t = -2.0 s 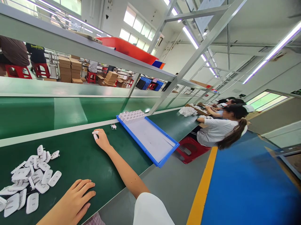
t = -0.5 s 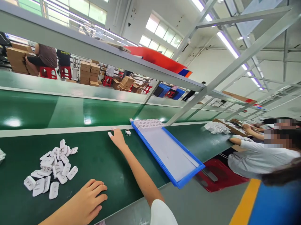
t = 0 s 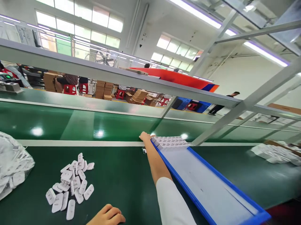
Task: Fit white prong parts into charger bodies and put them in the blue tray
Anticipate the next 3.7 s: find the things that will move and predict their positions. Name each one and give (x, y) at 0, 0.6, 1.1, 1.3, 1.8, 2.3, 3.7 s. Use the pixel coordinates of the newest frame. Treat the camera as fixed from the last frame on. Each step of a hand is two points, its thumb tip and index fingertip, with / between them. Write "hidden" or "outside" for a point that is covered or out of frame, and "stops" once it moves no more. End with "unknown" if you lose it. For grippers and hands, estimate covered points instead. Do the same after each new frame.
white charger body: (141, 137) (136, 150) (138, 149) (142, 151) stops
left hand: outside/(124, 224) outside outside outside outside outside outside
right hand: (139, 136)/(142, 135) (135, 153)/(137, 147) (132, 153)/(131, 147) (119, 163)/(115, 158) (124, 161)/(120, 159) (122, 162)/(119, 156) (136, 148)/(142, 148)

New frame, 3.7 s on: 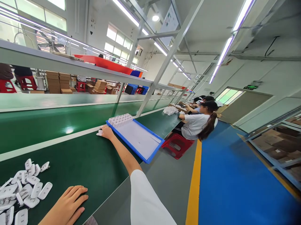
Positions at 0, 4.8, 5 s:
white charger body: (100, 132) (224, 131) (289, 123)
right hand: (96, 133)/(100, 131) (225, 137)/(214, 138) (279, 136)/(268, 134)

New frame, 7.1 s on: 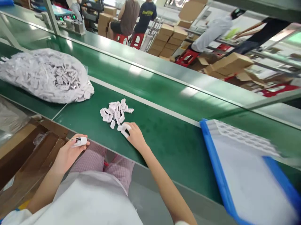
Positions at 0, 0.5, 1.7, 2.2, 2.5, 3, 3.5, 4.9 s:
white charger body: (80, 141) (53, 177) hidden hidden hidden (130, 128) (124, 118) (128, 123)
white prong plate: (120, 128) (136, 142) (158, 168) (155, 170) (154, 171) (151, 173) (137, 113) (135, 120)
left hand: (78, 139)/(83, 138) (54, 181)/(66, 166) unknown
right hand: (123, 131)/(122, 128) (137, 141)/(138, 141) (153, 165)/(151, 167) unknown

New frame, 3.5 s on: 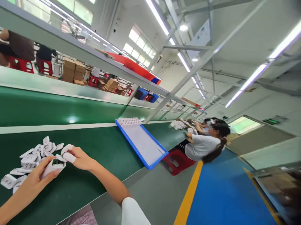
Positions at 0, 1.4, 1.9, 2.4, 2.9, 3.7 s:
white charger body: (55, 166) (60, 171) (60, 165) (59, 175) (63, 164) (132, 131)
white prong plate: (65, 154) (67, 162) hidden hidden hidden hidden
left hand: (60, 167)/(59, 159) (64, 172)/(66, 161) (61, 167)/(59, 154) (61, 179)/(56, 169) (61, 170)/(59, 159) (63, 167)/(65, 166)
right hand: (64, 156)/(65, 157) (64, 160)/(68, 161) (53, 178)/(62, 153) (54, 191)/(55, 163) (58, 173)/(62, 151) (130, 131)/(132, 130)

